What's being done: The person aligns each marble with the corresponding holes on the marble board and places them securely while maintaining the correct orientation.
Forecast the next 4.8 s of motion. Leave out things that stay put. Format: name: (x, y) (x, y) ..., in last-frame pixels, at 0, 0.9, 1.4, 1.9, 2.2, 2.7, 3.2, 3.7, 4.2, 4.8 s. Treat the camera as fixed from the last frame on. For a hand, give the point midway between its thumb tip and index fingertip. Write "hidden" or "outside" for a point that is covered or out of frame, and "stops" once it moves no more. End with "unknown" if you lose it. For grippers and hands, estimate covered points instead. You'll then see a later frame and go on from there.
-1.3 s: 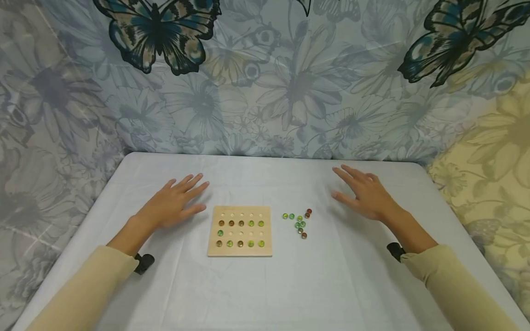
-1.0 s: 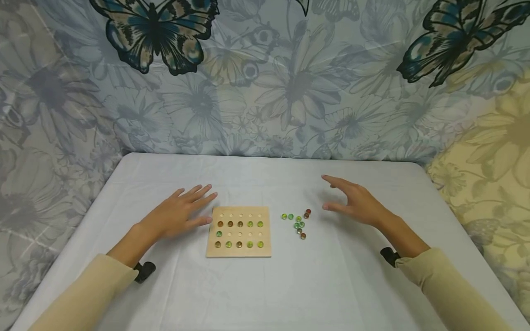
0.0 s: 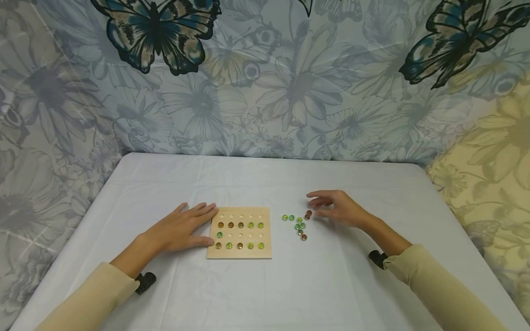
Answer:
amber marble: (309, 212) (309, 213) (309, 211) (299, 205) (286, 211) (268, 225) (261, 232) stops
right hand: (318, 205) (314, 212) (314, 210) (304, 204) (291, 212) (274, 225) (267, 232) (264, 233) (288, 213) (312, 213)

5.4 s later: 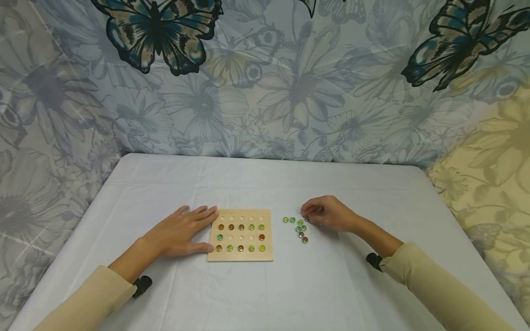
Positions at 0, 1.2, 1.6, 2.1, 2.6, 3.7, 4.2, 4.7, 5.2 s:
brown marble: (307, 218) (272, 209) (264, 212) (261, 216) stops
lime green marble: (301, 222) (301, 222) (301, 222) (301, 222) (301, 222) (301, 222) (300, 220) (299, 217) (280, 214)
right hand: (313, 217) (277, 208) (269, 211) (265, 216) (273, 209) (305, 219) (306, 218) (303, 215) (284, 213)

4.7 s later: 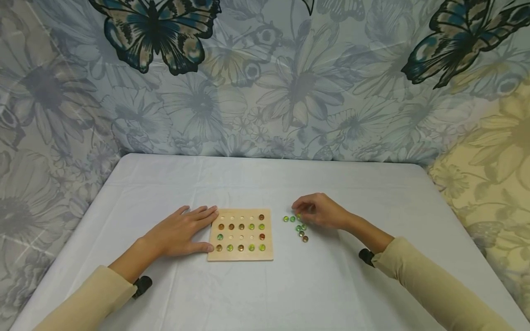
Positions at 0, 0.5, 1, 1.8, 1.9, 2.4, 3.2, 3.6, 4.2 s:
lime green marble: (299, 216) (280, 213) (261, 222) (252, 233) stops
right hand: (303, 215) (284, 212) (265, 219) (257, 232) (256, 233) (256, 232) (300, 215) (309, 222) (308, 224)

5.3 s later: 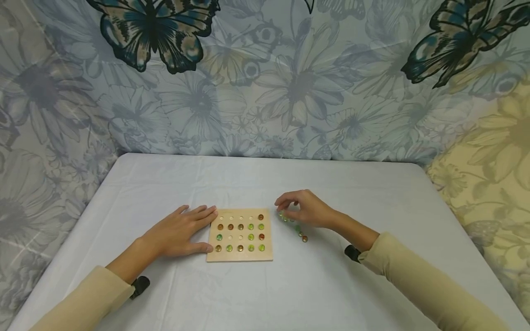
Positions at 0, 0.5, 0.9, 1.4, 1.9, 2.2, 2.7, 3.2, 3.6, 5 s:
pale green marble: (281, 211) (262, 210) (254, 213) (251, 216) stops
green marble: (292, 219) (292, 219) (292, 219) (292, 219) (292, 219) (292, 219) (292, 219) (293, 219) (288, 216) (247, 229)
right hand: (285, 211) (268, 210) (258, 214) (256, 215) (275, 208) (288, 212) (296, 219) (297, 219) (294, 215) (251, 228)

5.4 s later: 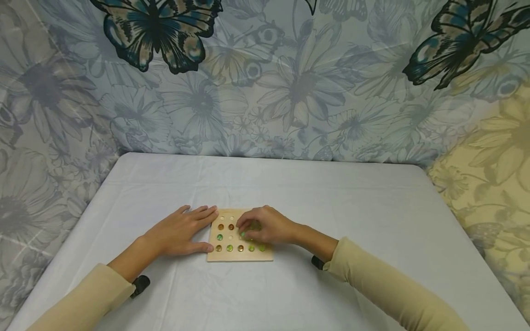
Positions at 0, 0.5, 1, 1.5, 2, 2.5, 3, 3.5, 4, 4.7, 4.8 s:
green marble: (298, 228) (298, 228) (298, 228) (298, 228) (298, 228) (298, 227) (297, 227) (284, 219) (263, 213) (242, 213) (241, 214)
right hand: (247, 235) (245, 235) (265, 220) (294, 220) (302, 226) (303, 225) (302, 225) (289, 217) (267, 214) (248, 214) (247, 215)

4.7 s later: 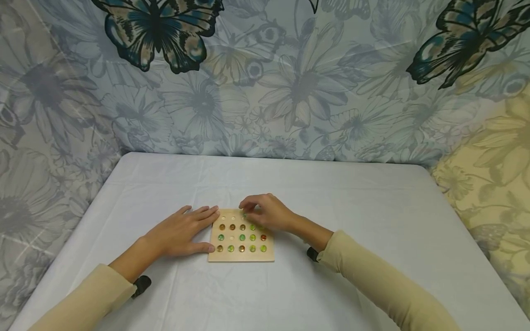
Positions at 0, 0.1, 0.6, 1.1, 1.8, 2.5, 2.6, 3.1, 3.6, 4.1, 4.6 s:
amber marble: (307, 240) (307, 240) (307, 240) (307, 240) (307, 240) (307, 240) (307, 240) (307, 240) (307, 240) (300, 234) (278, 232)
right hand: (249, 214) (248, 215) (246, 215) (267, 207) (300, 221) (313, 237) (313, 238) (313, 238) (312, 239) (306, 235) (283, 233)

